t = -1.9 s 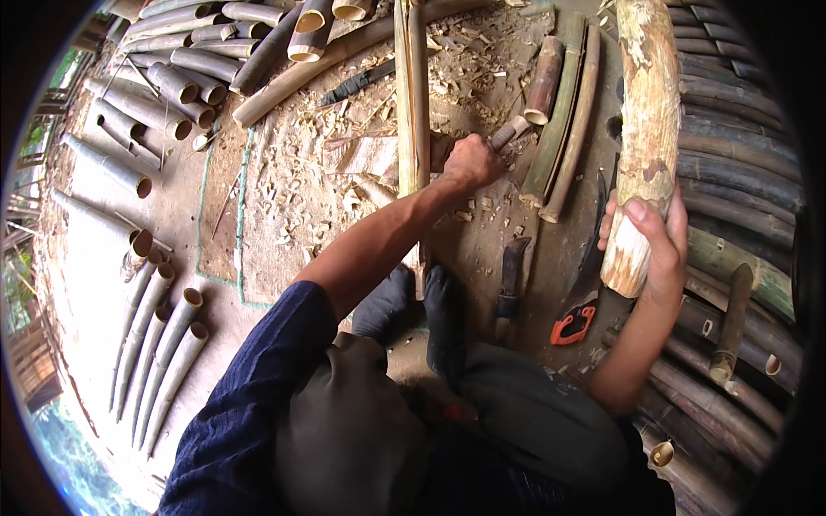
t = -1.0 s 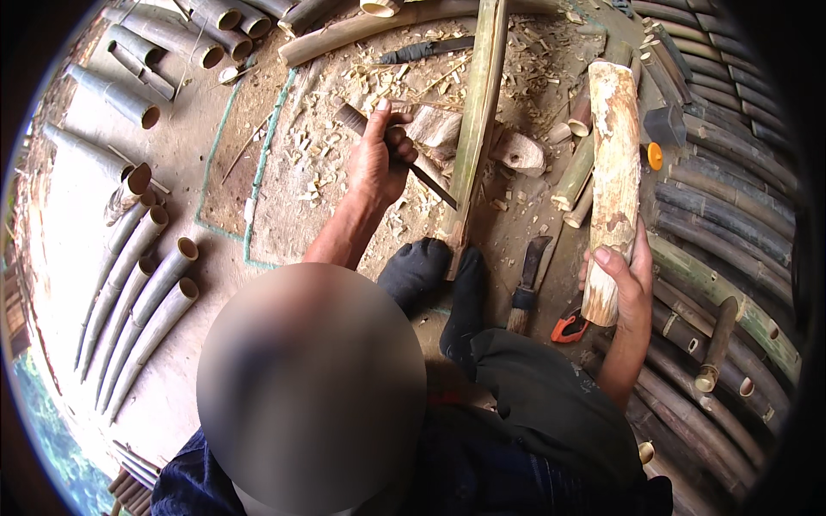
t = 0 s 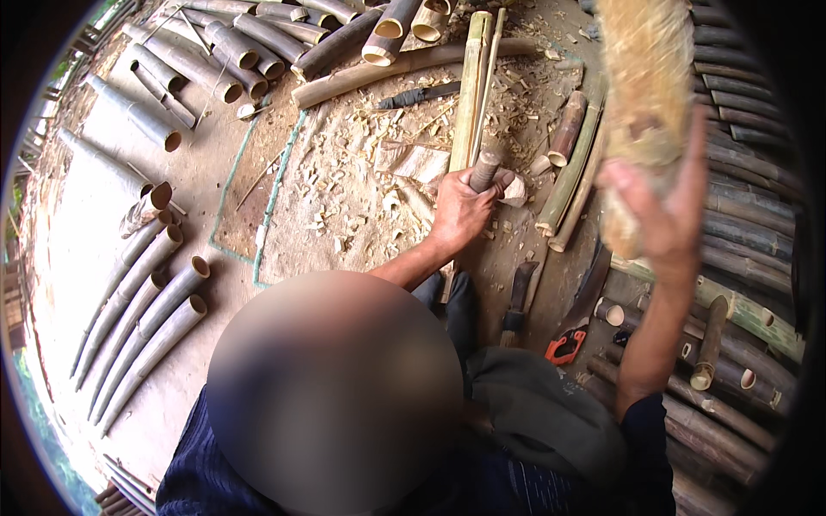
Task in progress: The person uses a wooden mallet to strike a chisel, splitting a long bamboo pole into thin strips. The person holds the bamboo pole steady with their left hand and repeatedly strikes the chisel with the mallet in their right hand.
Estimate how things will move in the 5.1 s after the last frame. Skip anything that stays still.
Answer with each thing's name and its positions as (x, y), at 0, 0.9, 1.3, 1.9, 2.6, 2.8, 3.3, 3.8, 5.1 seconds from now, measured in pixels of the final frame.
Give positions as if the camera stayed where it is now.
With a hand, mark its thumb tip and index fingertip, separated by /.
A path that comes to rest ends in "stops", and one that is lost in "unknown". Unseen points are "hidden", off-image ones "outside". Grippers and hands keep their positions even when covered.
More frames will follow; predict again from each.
wooden log mallet: (645, 110) (577, 114) (601, 130) (599, 159) (605, 161) (635, 141) (574, 142) (530, 120) (527, 152)
wood-handled chisel: (476, 191) (493, 195) (415, 187) (495, 213) (451, 194) (469, 191) (408, 186) (466, 194) (426, 153)
thin bamboo strip: (488, 90) (488, 90) (488, 90) (488, 90) (488, 90) (488, 90) (488, 90) (488, 90) (510, 143)
left hand: (504, 182)/(502, 185) (520, 191)/(519, 190) (442, 169)/(438, 184) (524, 193)/(507, 212) (471, 172)/(469, 187) (494, 179)/(488, 189) (422, 159)/(416, 175) (494, 189)/(485, 204) (455, 137)/(446, 143)
right hand: (582, 184)/(607, 91) (590, 214)/(611, 144) (599, 180)/(607, 139) (594, 212)/(609, 174) (603, 218)/(612, 179) (610, 205)/(629, 152) (585, 218)/(591, 171) (569, 222)/(591, 145) (497, 157)/(481, 175)

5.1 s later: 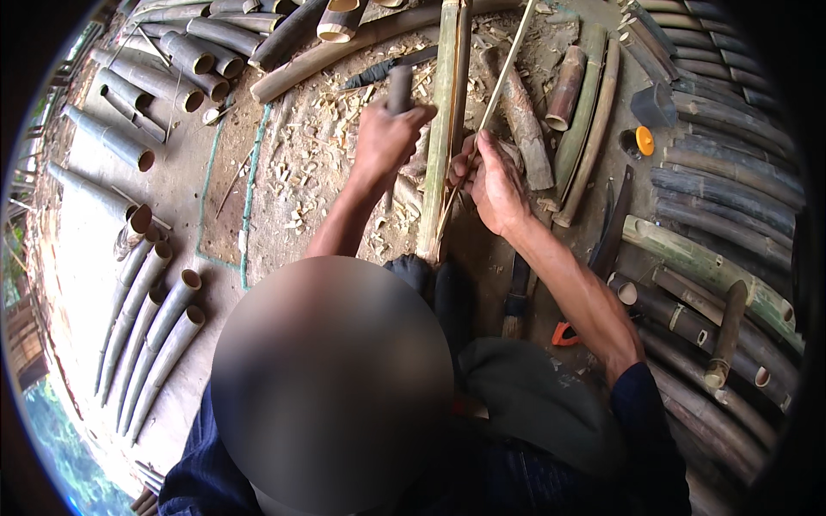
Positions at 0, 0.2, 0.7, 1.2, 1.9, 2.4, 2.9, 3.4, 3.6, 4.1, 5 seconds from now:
wooden log mallet: (521, 119) (521, 119) (521, 119) (521, 119) (521, 119) (521, 119) (510, 104) (531, 112) (605, 119) (591, 158) (448, 148)
wood-handled chisel: (395, 132) (418, 127) (417, 121) (414, 121) (431, 172) (219, 44) (423, 166) (465, 191) (473, 197) (467, 201) (440, 203)
long bamboo pole: (444, 114) (438, 110) (435, 109) (439, 113) (439, 130) stops
thin bamboo strip: (492, 110) (489, 102) (596, 163) (531, 118) (594, 169) (299, 15) hidden hidden hidden hidden hidden
left hand: (426, 109)/(418, 117) (451, 117)/(423, 103) (451, 122)/(433, 116) (446, 121)/(430, 118) (478, 169)/(460, 160) (255, 3)/(258, 21) (453, 158)/(460, 151) (505, 194)/(508, 193) (511, 205)/(509, 205) (506, 207)/(508, 206) (472, 199)/(475, 203)
right hand: (478, 128)/(462, 149) (474, 133)/(462, 154) (526, 203)/(500, 213) (480, 207)/(460, 229) (583, 211)/(559, 215) (603, 215)/(592, 203) (511, 162)/(539, 137) (559, 133)/(544, 133) (642, 164)/(586, 138) (602, 207)/(587, 160) (540, 225)/(556, 131)

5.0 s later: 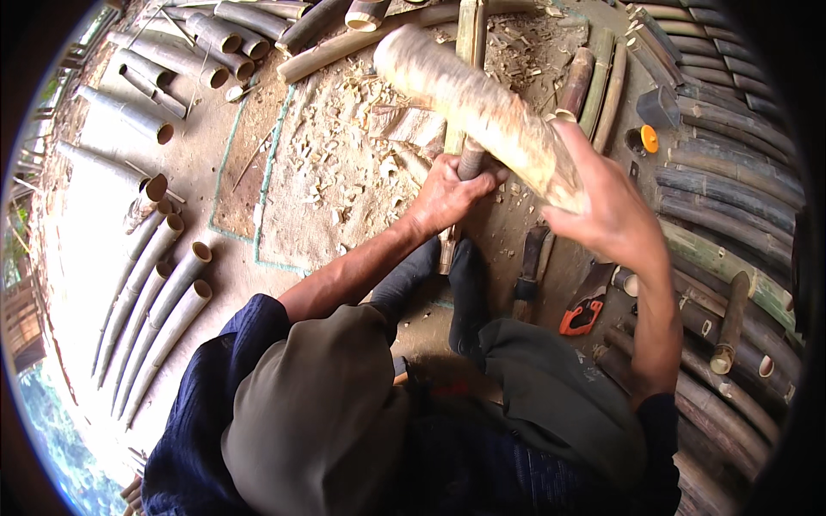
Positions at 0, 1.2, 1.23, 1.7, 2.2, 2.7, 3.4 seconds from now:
wooden log mallet: (484, 114) (656, 222) (659, 227) (634, 245) (669, 241) (693, 221) (625, 179)
wood-handled chisel: (466, 178) (497, 152) (501, 150) (529, 202) (517, 196) stops
left hand: (497, 175)/(499, 181) (546, 150)/(527, 167) (549, 142)/(528, 161) (570, 219)/(538, 224) (552, 217)/(535, 216) (542, 223)/(530, 230) (544, 214)/(529, 221)
right hand: (563, 193)/(576, 112) (629, 263)/(619, 230) (630, 266)/(620, 232) (608, 286)/(593, 257) (638, 287)/(622, 252) (642, 260)/(658, 221) (602, 247)/(626, 191)

